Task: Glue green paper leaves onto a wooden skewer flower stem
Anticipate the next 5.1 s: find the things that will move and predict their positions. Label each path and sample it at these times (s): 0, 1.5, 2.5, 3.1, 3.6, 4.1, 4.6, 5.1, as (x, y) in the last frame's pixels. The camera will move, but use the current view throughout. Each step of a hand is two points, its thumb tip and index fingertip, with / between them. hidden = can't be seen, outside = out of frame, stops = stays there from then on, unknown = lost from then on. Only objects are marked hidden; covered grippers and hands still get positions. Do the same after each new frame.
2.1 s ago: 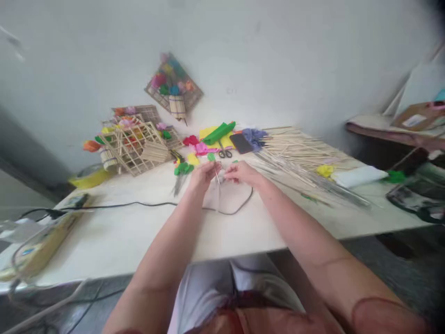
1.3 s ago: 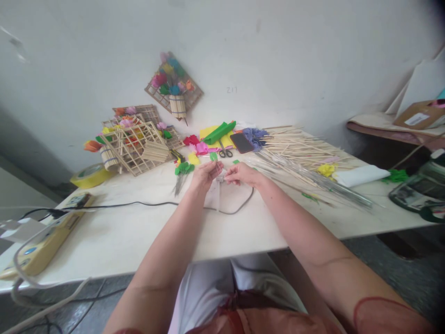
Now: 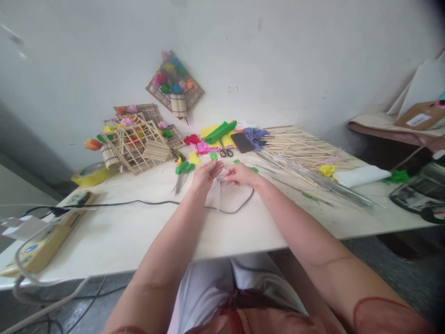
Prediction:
white hot glue gun: (222, 176) (222, 174) (239, 155) stops
wooden skewer stem with green leaf: (216, 168) (203, 165) (209, 171) (213, 172) stops
left hand: (216, 162)/(217, 161) (203, 157)/(202, 157) (207, 162)/(207, 162) (212, 165)/(213, 165) stops
right hand: (223, 180)/(226, 180) (233, 170)/(229, 168) (233, 163)/(235, 162) (230, 164)/(233, 170) (233, 160)/(236, 167) (232, 161)/(238, 169) stops

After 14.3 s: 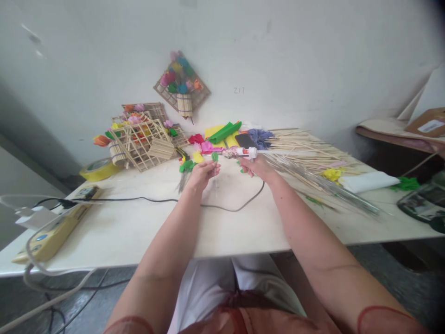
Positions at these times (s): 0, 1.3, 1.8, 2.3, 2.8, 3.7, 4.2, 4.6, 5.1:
white hot glue gun: (246, 152) (245, 154) (247, 151) (244, 155) (245, 153) (235, 155) (236, 155) (236, 155) (253, 149)
wooden skewer stem with green leaf: (215, 169) (216, 169) (215, 169) (215, 170) (216, 170) (233, 174) (235, 174) (236, 173) (223, 169)
left hand: (217, 164)/(216, 163) (218, 165)/(217, 163) (216, 164)/(216, 163) (217, 164)/(216, 163) (218, 165)/(217, 164) (236, 177)/(236, 177) (238, 178)/(238, 176) (239, 177)/(240, 176) (225, 165)/(225, 165)
right hand: (238, 159)/(242, 166) (236, 161)/(246, 169) (238, 158)/(244, 165) (235, 163)/(243, 169) (236, 161)/(243, 166) (236, 162)/(238, 153) (238, 162)/(239, 151) (238, 160)/(239, 151) (245, 154)/(247, 158)

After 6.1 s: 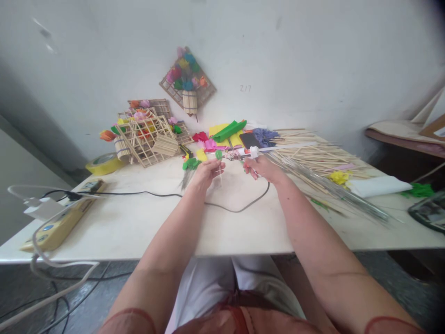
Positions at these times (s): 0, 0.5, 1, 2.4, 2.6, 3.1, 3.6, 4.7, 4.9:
white hot glue gun: (249, 153) (248, 153) (250, 153) hidden (234, 168) (232, 175) stops

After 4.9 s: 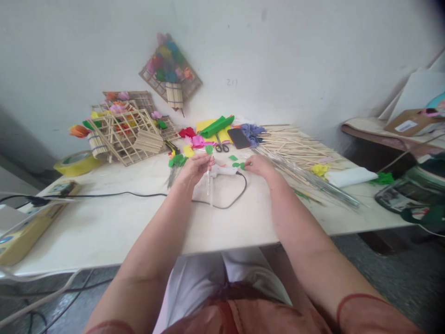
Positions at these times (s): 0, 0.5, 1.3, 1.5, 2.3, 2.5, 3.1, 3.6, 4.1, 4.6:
wooden skewer stem with green leaf: (209, 163) (209, 163) (214, 166) (216, 167) (216, 168) (216, 167) (216, 167) (216, 167) (217, 168) (220, 169)
green paper leaf: (243, 165) (242, 165) (237, 151) (230, 147) (219, 154) (219, 153) (219, 154) (218, 153) (220, 152) (223, 153)
left hand: (211, 158)/(209, 155) (211, 158)/(209, 156) (217, 161)/(217, 161) (218, 163)/(218, 162) (219, 163)/(218, 162) (219, 163)/(219, 162) (219, 164)/(219, 162) (219, 162)/(218, 161) (221, 163)/(221, 161) (223, 165)/(223, 166)
right hand: (245, 167)/(244, 167) (247, 165)/(246, 168) (241, 150)/(239, 152) (234, 151)/(233, 153) (222, 160)/(222, 163) (221, 161)/(222, 163) (220, 161)/(221, 164) (227, 151)/(226, 156) (218, 152)/(220, 156) (219, 151)/(225, 157)

